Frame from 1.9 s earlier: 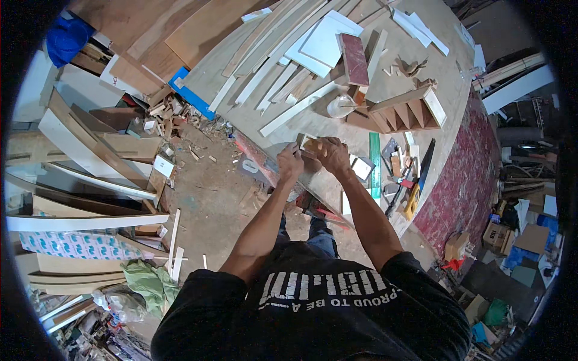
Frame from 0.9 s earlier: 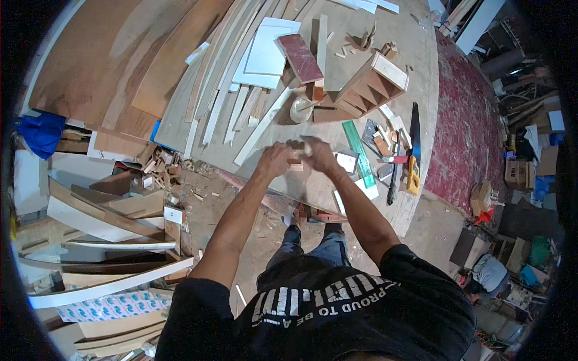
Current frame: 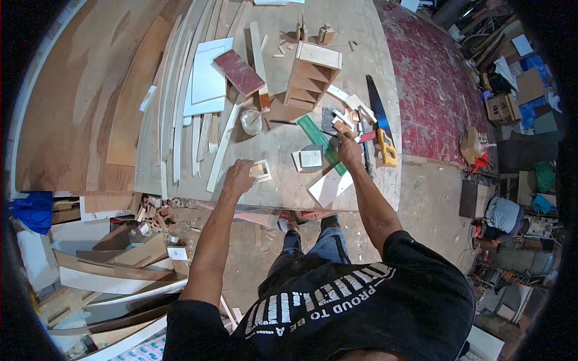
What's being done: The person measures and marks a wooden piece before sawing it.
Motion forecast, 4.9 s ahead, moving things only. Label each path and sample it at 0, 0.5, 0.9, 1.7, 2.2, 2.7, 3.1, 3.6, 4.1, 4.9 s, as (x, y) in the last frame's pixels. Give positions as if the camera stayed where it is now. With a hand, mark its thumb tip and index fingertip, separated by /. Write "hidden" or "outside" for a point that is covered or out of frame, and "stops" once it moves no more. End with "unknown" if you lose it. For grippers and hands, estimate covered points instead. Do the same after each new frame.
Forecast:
dark pencil: (332, 135) (303, 171) (260, 185) (277, 183) (259, 185) (283, 178) (270, 152) (264, 151) (262, 152) (260, 179)
right hand: (339, 141)/(339, 136) (307, 177)/(304, 171) (271, 200)/(264, 189) (290, 204)/(282, 187) (272, 204)/(260, 185) (291, 195)/(284, 179) (275, 173)/(272, 159) (268, 170)/(267, 159) (268, 169)/(267, 160) (270, 187)/(264, 182)

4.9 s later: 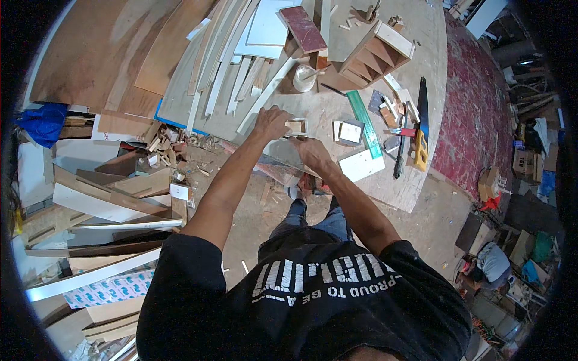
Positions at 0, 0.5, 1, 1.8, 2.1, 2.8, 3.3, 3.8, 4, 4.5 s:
dark pencil: (293, 137) (324, 127) (294, 112) (298, 111) (298, 110) (295, 112) (296, 110) (300, 107) (300, 106) (313, 108)
left hand: (286, 130)/(290, 119) (286, 129)/(291, 120) (286, 127)/(288, 122) (284, 134)/(287, 116) (284, 138)/(270, 115) (287, 134)/(289, 117) stops
right hand: (299, 148)/(294, 142) (331, 143)/(324, 134) (298, 132)/(296, 121) (301, 133)/(300, 120) (303, 133)/(301, 118) (300, 133)/(298, 120) (300, 133)/(298, 121) (300, 135)/(297, 119) (304, 134)/(298, 117) (310, 140)/(312, 116)

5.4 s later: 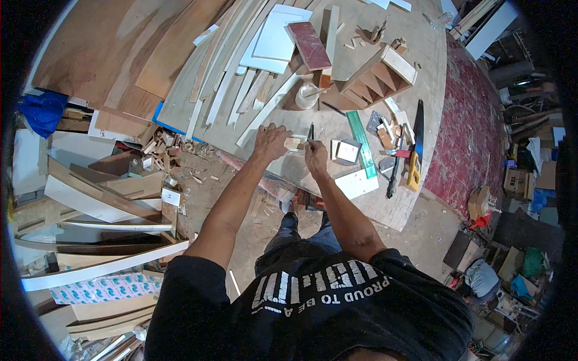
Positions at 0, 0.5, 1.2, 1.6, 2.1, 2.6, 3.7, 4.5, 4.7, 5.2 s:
small rectangular wooden frame: (294, 143) (295, 143) (295, 145) (296, 146) (295, 149) (295, 149) (298, 143) (284, 131) (288, 145) (261, 150)
dark pencil: (312, 133) (313, 132) (326, 144) (366, 213) (374, 191) (350, 133) (371, 141) stops
left hand: (282, 150)/(290, 134) (284, 149)/(289, 136) (284, 151)/(289, 133) (283, 152)/(287, 130) (256, 176)/(244, 148) (259, 268)/(246, 262) (289, 149)/(291, 133) (291, 143)/(291, 124) (285, 156)/(288, 131) (264, 162)/(267, 133)
right hand: (305, 143)/(308, 139) (304, 139)/(306, 142) (319, 153)/(319, 150) (355, 221)/(356, 217) (367, 202)/(365, 195) (355, 151)/(354, 143) (350, 250)/(358, 243) (355, 218)/(364, 207) (325, 186)/(338, 165) (270, 166)/(272, 134)

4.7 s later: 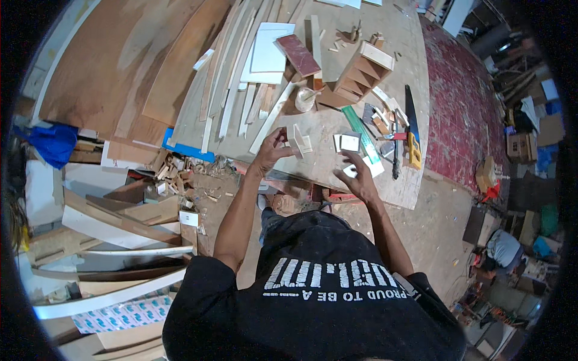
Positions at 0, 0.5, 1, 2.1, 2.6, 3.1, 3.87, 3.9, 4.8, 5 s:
small rectangular wooden frame: (297, 137) (274, 145) (283, 130) (287, 126) stops
left hand: (296, 151)/(294, 130) (278, 158)/(276, 134) (271, 147)/(264, 131) (284, 137)/(282, 121) (279, 140)/(280, 129) (280, 140)/(279, 127) (293, 158)/(289, 148) (294, 158)/(290, 147) (293, 160)/(285, 142) (291, 157)/(281, 140)
right hand: (334, 173)/(342, 153) (284, 161)/(281, 135) (298, 135)/(292, 117) (298, 137)/(290, 119) (298, 135)/(290, 118) (298, 136)/(290, 118) (333, 201)/(334, 188) (333, 202)/(335, 190) (354, 233)/(359, 226) (355, 236)/(360, 230)

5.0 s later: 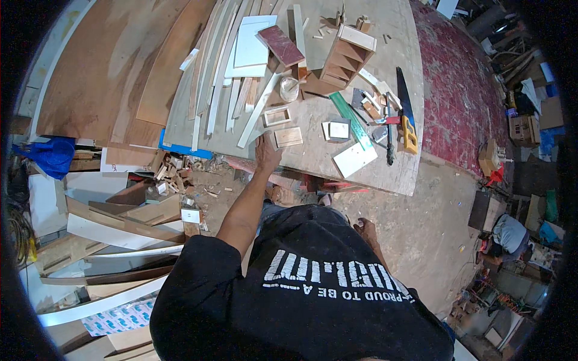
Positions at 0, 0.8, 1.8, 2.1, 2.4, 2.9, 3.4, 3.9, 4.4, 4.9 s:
small flat plywood piece: (288, 137) (295, 144) (382, 171) (399, 176) (408, 158) (407, 162) (407, 161) (410, 160) stops
hand saw with yellow handle: (406, 112) (406, 112) (442, 208) (435, 236) (434, 225) (437, 200) (432, 196) (434, 196) (437, 197) (434, 190)
left hand: (282, 149)/(270, 133) (298, 153)/(287, 136) (380, 177)/(379, 157) (394, 175)/(396, 159) (402, 158)/(403, 145) (398, 172)/(404, 156) (399, 169)/(404, 155) (406, 169)/(408, 153) (410, 166)/(414, 152) (411, 166)/(412, 151)
right hand: (353, 226)/(358, 219) (396, 167)/(402, 157) (443, 228)/(438, 227) (436, 258)/(428, 258) (436, 250)/(430, 245) (436, 220)/(436, 214) (431, 213)/(430, 208) (432, 217)/(430, 213) (435, 218)/(434, 213) (430, 214)/(431, 209)

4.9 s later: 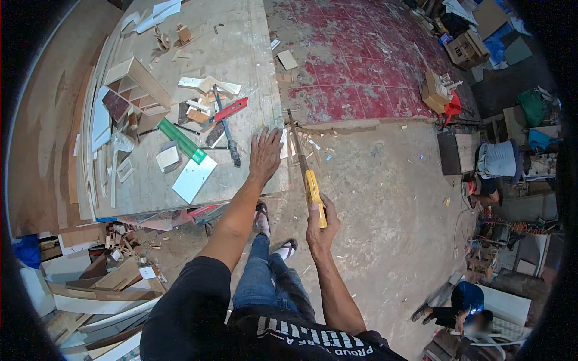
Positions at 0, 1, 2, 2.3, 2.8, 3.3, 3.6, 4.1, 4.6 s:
hand saw with yellow handle: (307, 169) (298, 172) (297, 171) (296, 167) (296, 169) (295, 167) (294, 159) (290, 153) (289, 138)
right hand: (314, 205)/(319, 196) (307, 208)/(311, 199) (307, 209)/(310, 200) (304, 205)/(309, 195) (304, 201)/(307, 192) (305, 205)/(309, 196) (302, 198)/(307, 188) (296, 187)/(301, 178) (290, 166)/(299, 152)

